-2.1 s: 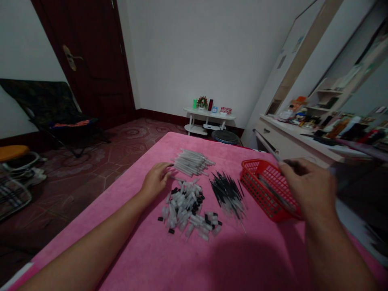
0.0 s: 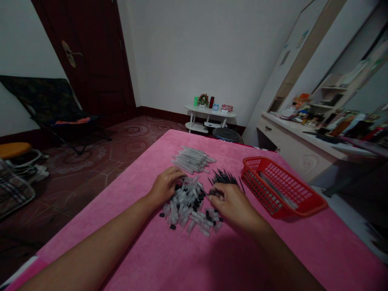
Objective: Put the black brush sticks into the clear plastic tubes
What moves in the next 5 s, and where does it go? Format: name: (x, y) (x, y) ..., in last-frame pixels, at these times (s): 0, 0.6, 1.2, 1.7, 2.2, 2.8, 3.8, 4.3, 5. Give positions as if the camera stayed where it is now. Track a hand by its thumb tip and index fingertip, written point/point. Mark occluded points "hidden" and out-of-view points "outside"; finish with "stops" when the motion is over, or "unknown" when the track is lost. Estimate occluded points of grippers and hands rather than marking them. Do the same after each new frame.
clear plastic pen tube: (181, 177) (187, 184) (176, 172) (181, 177) (183, 180) stops
left hand: (178, 180)/(188, 177) (181, 188)/(196, 185) (179, 173)/(184, 171) (181, 180)/(189, 177) (182, 182)/(191, 180) (182, 183)/(192, 181) stops
right hand: (212, 197)/(213, 202) (210, 197)/(209, 201) (208, 193)/(203, 191) (208, 196)/(204, 193) (205, 195)/(206, 191) (206, 194)/(199, 189) (203, 201)/(199, 193) (205, 201)/(203, 198) (204, 198)/(203, 196)

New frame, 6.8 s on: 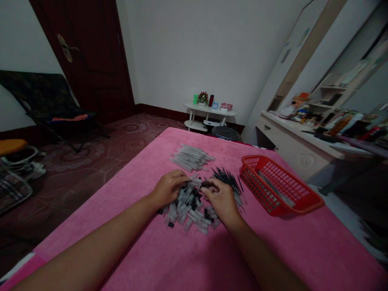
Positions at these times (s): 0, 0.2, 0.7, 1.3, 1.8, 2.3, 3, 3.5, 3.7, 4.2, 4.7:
clear plastic pen tube: (184, 181) (187, 182) (190, 185) (191, 184) (191, 185) (190, 185) (170, 164) (171, 166) (172, 166) (175, 170) (181, 174)
clear pen cap with black end: hidden hidden hidden hidden hidden hidden hidden (198, 198) (202, 192) (205, 186) (203, 187)
left hand: (183, 184)/(193, 182) (183, 184)/(195, 182) (185, 187)/(197, 184) (186, 187)/(197, 184) (187, 188)/(197, 184) (186, 187)/(197, 184) (176, 166)/(172, 164) (177, 168)/(171, 164) (177, 168)/(173, 164) (179, 168)/(176, 166) (183, 172)/(179, 170)
right hand: (203, 189)/(201, 186) (203, 189)/(202, 187) (204, 187)/(202, 189) (203, 187)/(204, 193) (204, 186)/(205, 194) (202, 188)/(204, 195) (204, 187)/(205, 192) (197, 201)/(198, 196) (200, 196)/(198, 193) (202, 191)/(201, 184) (202, 191)/(200, 188)

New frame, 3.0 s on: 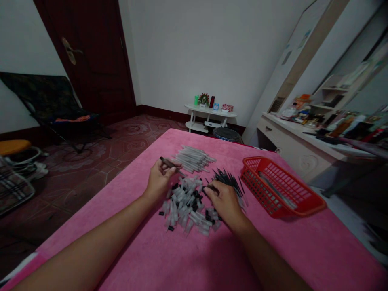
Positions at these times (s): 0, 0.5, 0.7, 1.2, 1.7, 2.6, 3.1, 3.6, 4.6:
clear plastic pen tube: (172, 165) (172, 167) (173, 167) (177, 171) (182, 175) (188, 184) (222, 160) (275, 181) hidden
clear pen cap with black end: hidden (199, 200) (203, 193) (206, 187) (204, 188) hidden hidden hidden hidden
left hand: (177, 168)/(173, 165) (178, 169)/(173, 165) (179, 169)/(175, 165) (180, 169)/(177, 167) (185, 174)/(180, 171) (192, 185)/(185, 180) (183, 168)/(183, 167) (183, 181)/(187, 174) (177, 177)/(182, 173)
right hand: (206, 188)/(206, 193) (198, 202)/(200, 197) (201, 197)/(199, 194) (203, 192)/(202, 185) (204, 192)/(201, 189) (206, 198)/(206, 198) (233, 175)/(232, 177) (276, 180)/(282, 184) (221, 193)/(222, 193)

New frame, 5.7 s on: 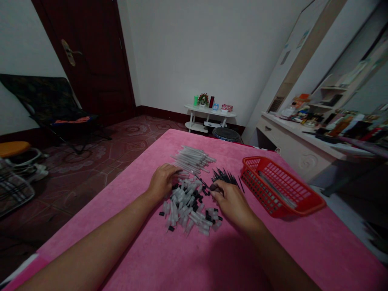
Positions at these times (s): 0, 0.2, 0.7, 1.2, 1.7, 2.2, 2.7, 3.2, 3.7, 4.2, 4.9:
clear plastic pen tube: (181, 172) (181, 172) (182, 174) (184, 178) (183, 172) (180, 175) (183, 180) (185, 182) (187, 184) stops
thin black stick: (203, 184) (201, 182) (203, 184) (204, 186) (191, 172) hidden hidden hidden hidden hidden hidden
left hand: (175, 177)/(183, 171) (176, 177)/(184, 172) (176, 177)/(184, 173) (178, 181)/(189, 178) (178, 175)/(184, 172) (179, 176)/(185, 173) (184, 183)/(193, 181) (184, 185)/(195, 183) (188, 188)/(197, 186) stops
right hand: (214, 192)/(211, 192) (213, 193)/(210, 194) (215, 192)/(212, 194) (218, 190)/(212, 189) (216, 179)/(213, 178) (211, 195)/(207, 191) (205, 189)/(205, 191) (205, 189)/(206, 188) (206, 192)/(203, 189) (208, 190)/(206, 194) (207, 187)/(208, 200)

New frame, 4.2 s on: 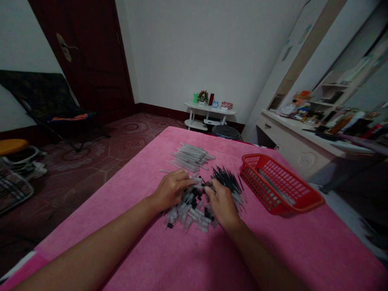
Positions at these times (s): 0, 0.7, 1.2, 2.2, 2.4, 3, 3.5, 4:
clear plastic pen tube: (188, 182) (187, 182) (187, 182) (188, 182) (189, 182) (177, 165) (179, 169) (185, 173)
clear pen cap with black end: hidden hidden hidden hidden hidden (208, 201) (213, 185) (209, 186)
left hand: (188, 184)/(199, 183) (189, 184)/(199, 182) (189, 185)/(199, 182) (188, 185)/(199, 183) (189, 186)/(199, 183) (182, 168)/(176, 163) (182, 168)/(178, 165) (186, 172)/(182, 169)
right hand: (207, 187)/(205, 191) (206, 184)/(207, 198) (205, 185)/(206, 189) (206, 186)/(207, 195) (205, 187)/(206, 191) (215, 207)/(206, 204) (212, 190)/(209, 188) (208, 188)/(207, 187)

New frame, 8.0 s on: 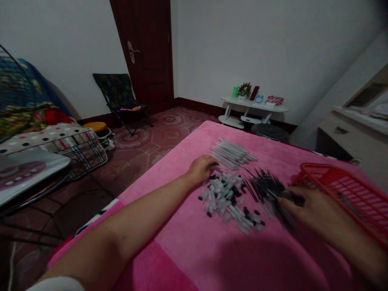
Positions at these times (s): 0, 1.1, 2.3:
clear plastic pen tube: (215, 167) (224, 170) (227, 171)
thin black stick: (274, 195) (269, 198) (247, 186)
left hand: (215, 168)/(220, 166) (216, 174)/(228, 172) (221, 172)/(229, 172)
right hand: (283, 197)/(283, 204) (271, 200)/(275, 204) (248, 192)/(250, 191)

